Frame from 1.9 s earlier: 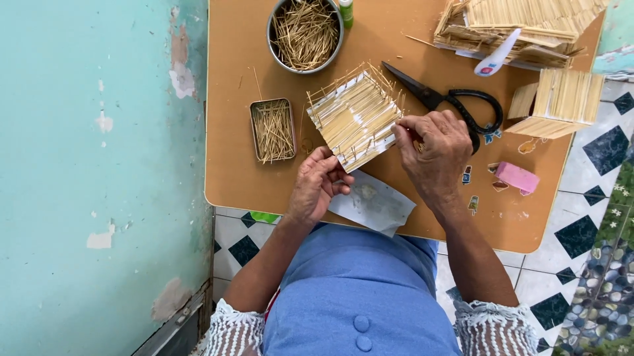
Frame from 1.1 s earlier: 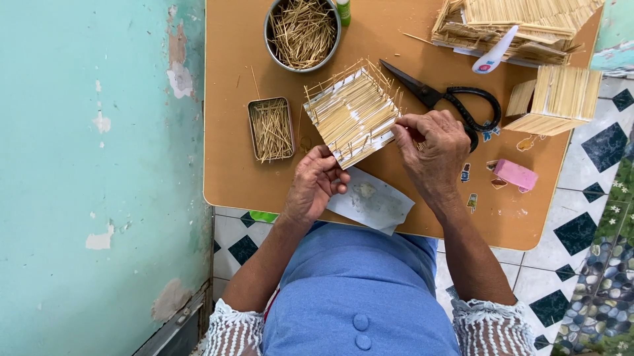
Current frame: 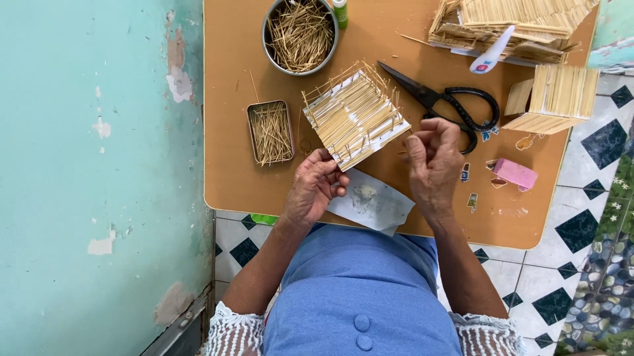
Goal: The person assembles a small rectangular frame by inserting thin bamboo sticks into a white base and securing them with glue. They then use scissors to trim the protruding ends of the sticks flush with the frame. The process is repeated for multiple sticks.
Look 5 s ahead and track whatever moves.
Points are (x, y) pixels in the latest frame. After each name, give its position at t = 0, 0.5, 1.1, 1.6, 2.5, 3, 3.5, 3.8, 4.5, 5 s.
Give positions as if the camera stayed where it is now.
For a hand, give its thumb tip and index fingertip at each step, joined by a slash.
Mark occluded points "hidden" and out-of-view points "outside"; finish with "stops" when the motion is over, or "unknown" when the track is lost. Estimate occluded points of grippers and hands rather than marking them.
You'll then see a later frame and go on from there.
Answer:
bamboo stick frame with white base: (355, 116) (353, 117) (355, 119) (358, 121) (356, 115) (355, 116) (355, 115) (356, 115) (358, 114) (351, 102)
left hand: (334, 163)/(337, 156) (332, 163)/(334, 157) (338, 168)/(339, 163) (340, 173)/(343, 163) (382, 137)/(374, 123) (403, 126)/(391, 124) (400, 122)/(393, 122) (396, 116)/(394, 119) (389, 107)/(389, 107) (377, 85)/(378, 81)
right hand: (412, 132)/(422, 122) (414, 119)/(404, 115) (406, 125)/(407, 114) (410, 124)/(411, 115) (407, 118)/(410, 110) (407, 119)/(409, 110) (405, 118)/(408, 110) (408, 118)/(411, 109) (448, 125)/(454, 105) (458, 138)/(464, 112)

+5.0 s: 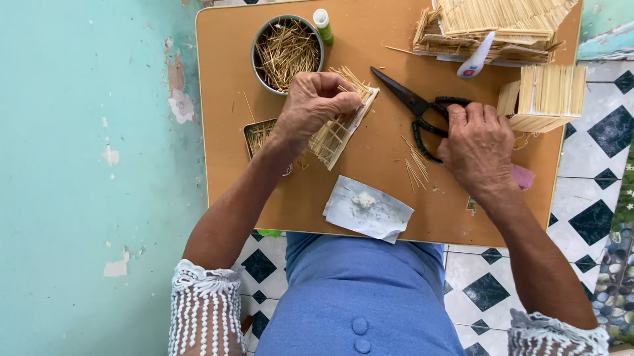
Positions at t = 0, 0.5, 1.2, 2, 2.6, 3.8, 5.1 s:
large black scissors: (426, 109) (439, 138) (423, 149) (385, 146) (376, 140) stops
left hand: (364, 101)/(365, 97) (367, 95)/(365, 92) (370, 93)/(367, 90) (370, 89)/(368, 87) (370, 86)/(366, 86) (368, 90)/(365, 88) (367, 92)/(363, 91)
right hand: (454, 141)/(456, 116) (430, 178)/(431, 154) (400, 184)/(426, 156) (402, 161)/(364, 162) (384, 154)/(353, 160) (359, 158)/(346, 169) (363, 162)/(351, 165)

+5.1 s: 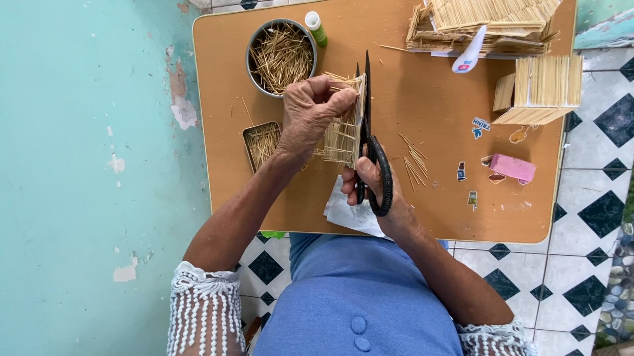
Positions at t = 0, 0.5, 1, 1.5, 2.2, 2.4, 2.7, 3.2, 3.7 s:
bamboo stick frame with white base: (342, 120) (341, 120) (340, 119) (339, 121) (342, 121) (341, 121) (341, 123) (343, 127) (353, 127)
large black scissors: (367, 136) (366, 138) (366, 137) (364, 139) (367, 137) (367, 136) (365, 139) (387, 150) (437, 121)
left hand: (360, 90)/(356, 89) (357, 90)/(353, 89) (355, 92)/(352, 89) (354, 91)/(351, 89) (353, 95)/(351, 96) (351, 96)/(350, 98) (350, 97)/(349, 99) (352, 100)/(351, 102) (361, 100)/(359, 98)
right hand: (358, 160)/(348, 163) (358, 161)/(349, 163) (353, 160)/(351, 162) (342, 169)/(355, 164) (349, 170)/(359, 161) (348, 170)/(357, 158) (342, 161)/(353, 181) (382, 166)/(382, 176) (429, 144)/(458, 127)

